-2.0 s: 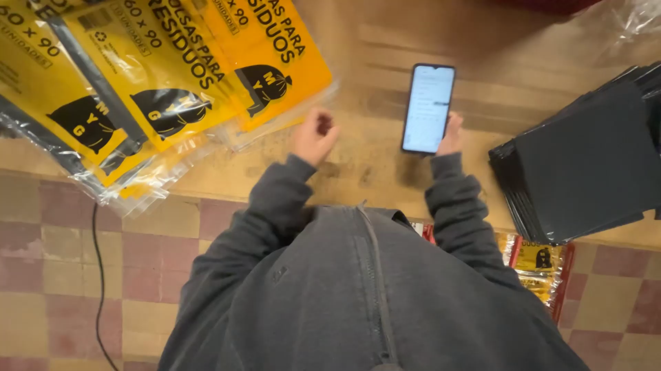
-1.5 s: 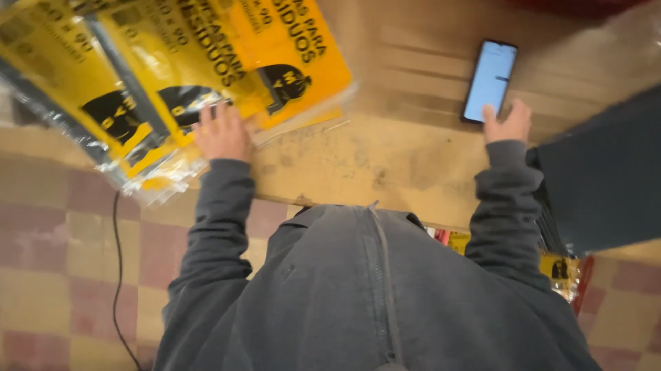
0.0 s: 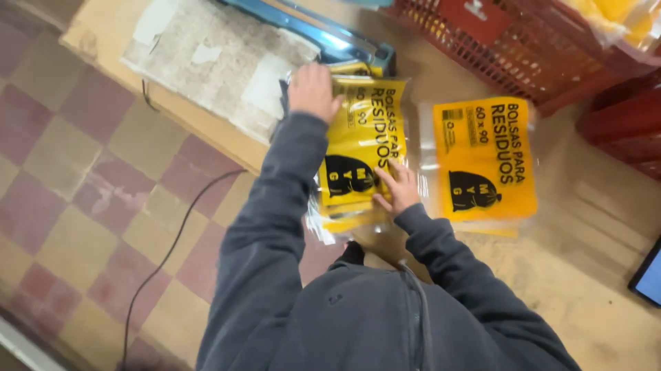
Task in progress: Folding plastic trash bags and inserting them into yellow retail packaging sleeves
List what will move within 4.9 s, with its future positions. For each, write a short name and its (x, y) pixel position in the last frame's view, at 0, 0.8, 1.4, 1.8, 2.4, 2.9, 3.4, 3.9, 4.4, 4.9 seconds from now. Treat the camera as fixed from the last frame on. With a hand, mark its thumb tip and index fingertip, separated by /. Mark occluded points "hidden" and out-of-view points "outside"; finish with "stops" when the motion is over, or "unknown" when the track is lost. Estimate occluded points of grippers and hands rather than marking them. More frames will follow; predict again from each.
stack of filled yellow packages: (359, 149) (346, 179) (323, 181) (376, 193) outside hidden hidden hidden hidden hidden
folded black trash bags: hidden hidden hidden hidden hidden hidden outside outside outside (592, 313)
left hand: (338, 100)/(325, 72) (354, 143)/(343, 120) (296, 193)/(282, 193) (356, 221)/(348, 210) outside outside (537, 256)/(533, 248) (504, 253)/(503, 246) (546, 270)/(540, 269) (546, 269)/(544, 250)
right hand: (371, 194)/(375, 167) (382, 190)/(383, 165) (348, 175)/(352, 169) (406, 223)/(401, 209) outside outside outside outside (641, 339)/(637, 335) (598, 360)/(612, 345)

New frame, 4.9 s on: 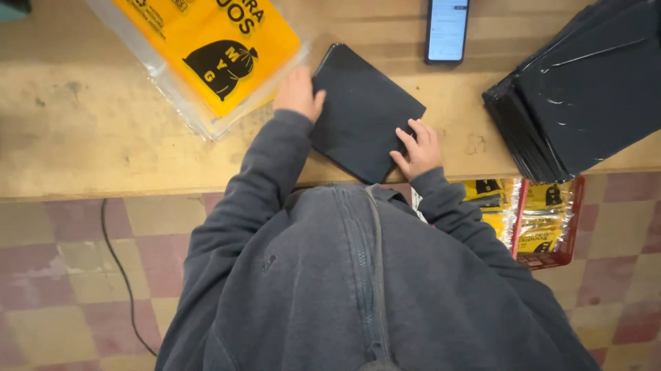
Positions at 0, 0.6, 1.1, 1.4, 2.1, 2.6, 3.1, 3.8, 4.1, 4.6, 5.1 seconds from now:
folded black trash bags: (364, 113) (366, 119) (366, 119) (367, 111) (369, 109) (352, 102) (341, 104) (285, 117) (270, 122) (291, 122) (186, 63)
yellow printed packaging sleeve: (207, 36) (207, 36) (207, 36) (207, 36) (219, 28) (216, 22) (226, 20) (215, 16) (203, 22) (288, 106) (178, 54)
left hand: (321, 95)/(308, 76) (335, 75)/(327, 69) (355, 79)/(347, 80) (354, 75)/(353, 78) (256, 66)/(248, 53) (265, 64)/(266, 69) (272, 61)/(268, 61) (231, 90)/(223, 75) (209, 106)/(206, 98) (275, 192)/(275, 177) (122, 102)/(128, 90)
right hand: (391, 151)/(398, 129) (439, 86)/(438, 76) (402, 90)/(409, 71) (393, 91)/(404, 76) (402, 101)/(400, 88) (385, 92)/(387, 85) (375, 96)/(375, 90) (299, 37)/(303, 37) (282, 31)/(285, 38) (349, 153)/(352, 161) (432, 45)/(444, 24)

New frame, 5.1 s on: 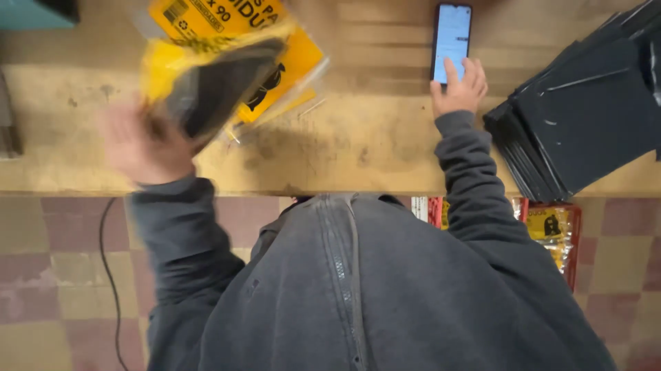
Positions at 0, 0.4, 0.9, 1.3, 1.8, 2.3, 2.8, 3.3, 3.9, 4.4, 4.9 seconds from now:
folded black trash bags: (217, 88) (87, 136) (117, 143) stops
yellow printed packaging sleeve: (207, 77) (91, 125) (123, 131) stops
folded black trash bags: (584, 113) (584, 113) (586, 111) (594, 104) (407, 125) (391, 136) (381, 125) (369, 118) (363, 122) (317, 128) (310, 143)
yellow printed packaging sleeve: (253, 41) (253, 41) (253, 41) (253, 41) (253, 41) (253, 41) (254, 70) (253, 55) (252, 54) (248, 50) (240, 46)
left hand: (145, 119)/(152, 107) (117, 152)/(111, 137) (237, 129)/(224, 110) (277, 140)/(275, 126) (357, 133)/(343, 100) (380, 97)/(369, 98) (287, 101)/(281, 84) (287, 76)/(287, 71) (278, 78)/(282, 78) (285, 78)/(281, 76) (306, 92)/(302, 95)
right hand: (432, 78)/(443, 59) (439, 87)/(459, 59) (540, 134)/(547, 119) (557, 141)/(552, 114) (365, 168)/(365, 143) (388, 137)/(411, 112) (410, 113)/(408, 100) (398, 108)/(398, 93) (391, 111)/(390, 96) (329, 116)/(324, 100) (319, 82)/(328, 78)

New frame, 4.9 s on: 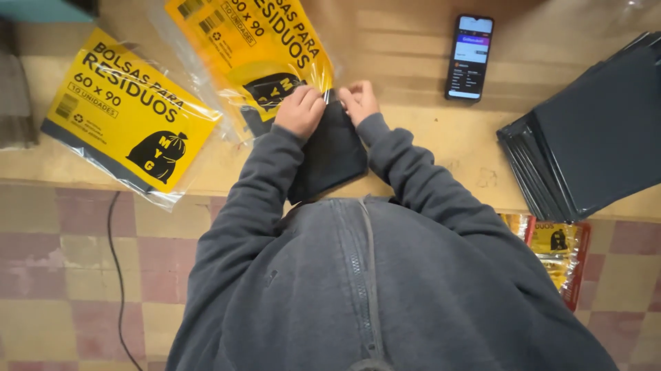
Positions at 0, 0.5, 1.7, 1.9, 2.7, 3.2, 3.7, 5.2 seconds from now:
folded black trash bags: (325, 149) (313, 159) (173, 132) (144, 127) (128, 134) stops
yellow printed packaging sleeve: (263, 52) (284, 72) (157, 117) (153, 106) (134, 118) stops
folded black trash bags: hidden (605, 151) (605, 151) (605, 151) (655, 150) (391, 152) (377, 151) (313, 170)
yellow printed packaging sleeve: hidden hidden (296, 65) (296, 65) (296, 65) (264, 65) (271, 64) (276, 82)
left hand: (324, 101)/(320, 103) (254, 149)/(250, 143) (145, 171)/(148, 143) (209, 140)/(199, 141) (297, 131)/(292, 123) (305, 110)/(293, 94) (300, 100)/(302, 102) (254, 164)/(255, 154)
right hand: (338, 90)/(348, 86) (349, 108)/(352, 124) (610, 154)/(632, 134) (605, 176)/(624, 161) (595, 177)/(600, 162) (378, 186)/(375, 177) (412, 155)/(424, 151) (343, 124)/(348, 132)

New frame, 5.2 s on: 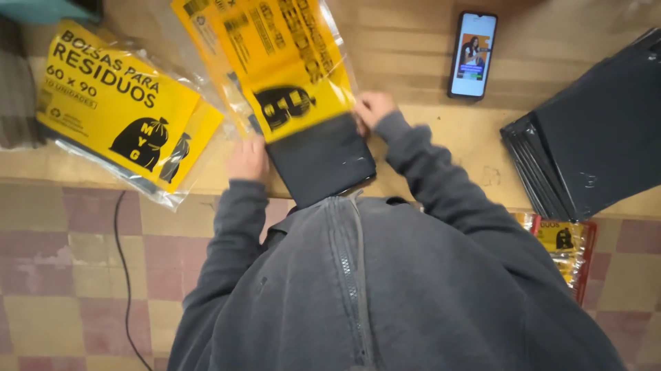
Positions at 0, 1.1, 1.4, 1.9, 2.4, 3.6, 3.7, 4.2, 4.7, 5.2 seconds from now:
folded black trash bags: (320, 155) (112, 98) (103, 127) (71, 124) stops
yellow printed packaging sleeve: (284, 62) (90, 101) (111, 113) (73, 110) stops
folded black trash bags: (594, 134) (594, 134) (594, 134) (547, 108) (337, 140) (351, 124) (348, 123) (346, 123) (309, 132) (305, 141)
yellow printed packaging sleeve: hidden (254, 49) (254, 49) (254, 49) (225, 38) (254, 35) (253, 35) (260, 37) (256, 37) (277, 51)
left hand: (261, 149)/(261, 139) (70, 132)/(62, 135) (177, 144)/(164, 138) (281, 109)/(267, 82) (239, 62)/(238, 61) (290, 80)/(289, 82) (287, 79)/(291, 82) (290, 82)/(289, 82) (291, 86)/(290, 81) (255, 143)/(255, 140)
right hand: (351, 108)/(355, 117) (426, 140)/(424, 147) (530, 133)/(559, 118) (537, 131)/(534, 112) (372, 139)/(388, 109) (388, 129)/(391, 125) (384, 129)/(388, 125) (385, 133)/(386, 126) (335, 129)/(335, 116) (341, 94)/(355, 96)

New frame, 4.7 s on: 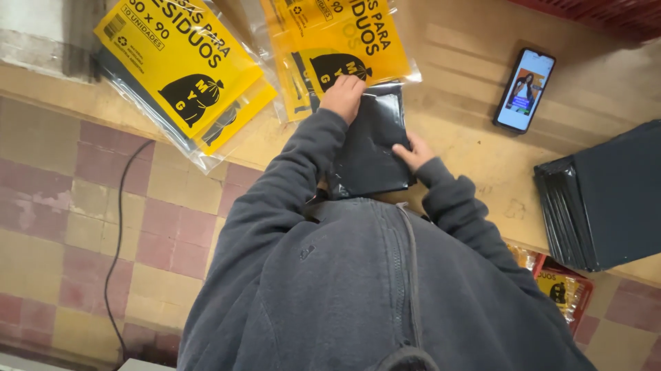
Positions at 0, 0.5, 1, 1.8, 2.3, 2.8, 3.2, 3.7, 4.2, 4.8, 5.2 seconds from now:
folded black trash bags: (370, 141) (364, 149) (352, 121) (245, 98) (204, 83) (214, 56) stops
yellow printed packaging sleeve: (341, 36) (358, 55) (383, 83) (253, 55) (218, 70) (223, 45) stops
folded black trash bags: (620, 194) (620, 194) (620, 194) (620, 194) (620, 194) outside (595, 192) (473, 163) (463, 166) (437, 148) (399, 148)
yellow printed packaging sleeve: hidden hidden (290, 35) (290, 35) (290, 35) (290, 35) (434, 42) (406, 27) (389, 37) (402, 32) (399, 28)
left hand: (362, 92)/(364, 87) (312, 138)/(312, 134) (291, 147)/(312, 148) (286, 118)/(319, 121) (201, 108)/(187, 110) (233, 89)/(219, 75) (378, 101)/(377, 100) (383, 95)/(377, 69) (388, 90)/(384, 92) (412, 99)/(400, 86) (392, 107)/(393, 97)
right hand: (392, 145)/(393, 131) (408, 113)/(419, 119) (382, 100)/(386, 125) (267, 64)/(273, 81) (534, 168)/(534, 158) (635, 238)/(660, 217) (533, 205)/(536, 179) (488, 176)/(526, 163) (498, 166)/(498, 160) (462, 161)/(463, 159) (436, 103)/(447, 101)

